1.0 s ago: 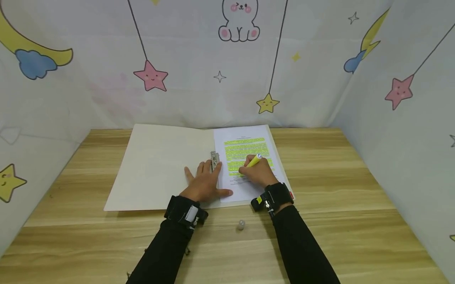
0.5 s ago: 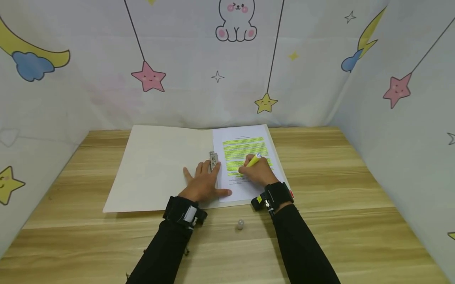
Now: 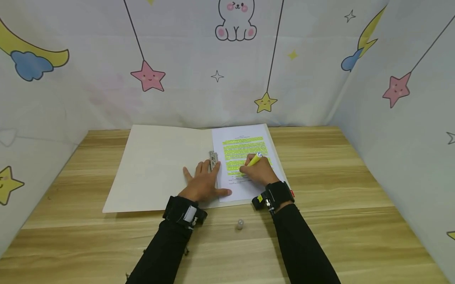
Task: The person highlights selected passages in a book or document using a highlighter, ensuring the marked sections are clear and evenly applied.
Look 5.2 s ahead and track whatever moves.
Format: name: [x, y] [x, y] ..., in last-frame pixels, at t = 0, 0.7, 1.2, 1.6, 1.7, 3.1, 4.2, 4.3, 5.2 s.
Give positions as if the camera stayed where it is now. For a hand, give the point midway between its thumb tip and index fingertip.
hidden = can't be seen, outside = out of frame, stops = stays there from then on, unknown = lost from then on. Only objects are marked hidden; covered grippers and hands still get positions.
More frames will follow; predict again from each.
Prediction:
yellow highlighter: [254, 160] [255, 160] [256, 160] [256, 160] [257, 160] [261, 158] [263, 158] stops
right hand: [241, 169] [242, 169] [243, 169] [244, 169] [244, 169] [247, 166] [250, 166] stops

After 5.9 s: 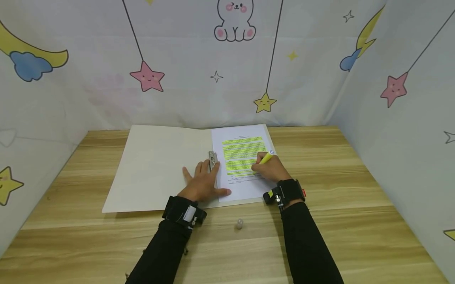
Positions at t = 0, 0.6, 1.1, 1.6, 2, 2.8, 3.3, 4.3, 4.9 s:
yellow highlighter: [266, 159] [267, 158] [269, 158] [270, 158] [270, 159] [272, 158] [274, 158] [275, 158] [278, 158]
right hand: [252, 167] [254, 168] [255, 168] [256, 168] [256, 167] [259, 167] [260, 167] stops

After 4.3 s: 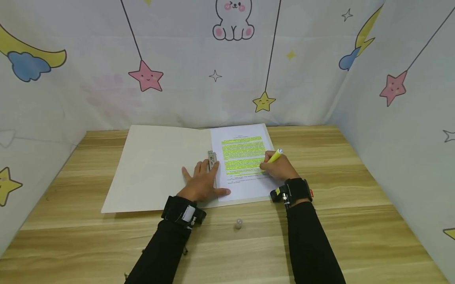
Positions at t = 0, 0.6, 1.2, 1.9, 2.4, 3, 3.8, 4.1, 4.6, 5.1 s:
yellow highlighter: [274, 157] [277, 157] [277, 157] [281, 154] [262, 154] [247, 161] [247, 162] [247, 161] [249, 161] [251, 161]
right hand: [260, 166] [262, 166] [263, 165] [263, 161] [245, 162] [233, 170] [234, 170] [235, 170] stops

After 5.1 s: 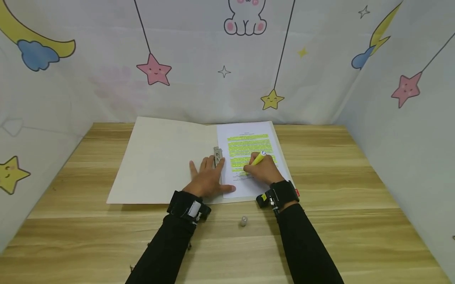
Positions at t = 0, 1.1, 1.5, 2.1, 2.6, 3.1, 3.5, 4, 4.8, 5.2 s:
yellow highlighter: [258, 159] [260, 159] [262, 158] [263, 158] [264, 158] [265, 158] [266, 158] [267, 158] [270, 158] [271, 158]
right hand: [244, 168] [248, 168] [248, 168] [250, 167] [251, 167] [252, 167] [253, 167] [255, 167] stops

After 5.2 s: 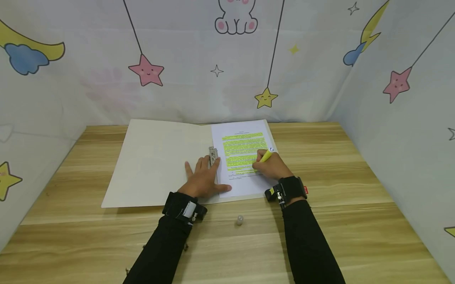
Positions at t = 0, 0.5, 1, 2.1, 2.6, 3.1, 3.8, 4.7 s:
yellow highlighter: [266, 156] [268, 156] [269, 156] [271, 156] [273, 155] [275, 155] [277, 154] [280, 154]
right hand: [253, 165] [255, 165] [256, 165] [259, 164] [260, 164] [261, 164] [263, 164] [265, 163]

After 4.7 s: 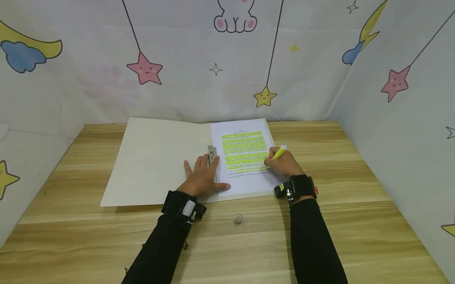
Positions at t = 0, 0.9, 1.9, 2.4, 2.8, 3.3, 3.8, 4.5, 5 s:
yellow highlighter: [279, 153] [281, 153] [284, 153] [284, 153] [288, 153] [292, 139] [290, 135] stops
clear highlighter cap: [239, 219] [239, 219] [239, 219] [239, 219] [239, 219] [239, 219] [239, 219] [245, 197] [249, 182]
right hand: [265, 162] [267, 162] [270, 162] [271, 161] [273, 159] [270, 141] [266, 139] [267, 138] [262, 138]

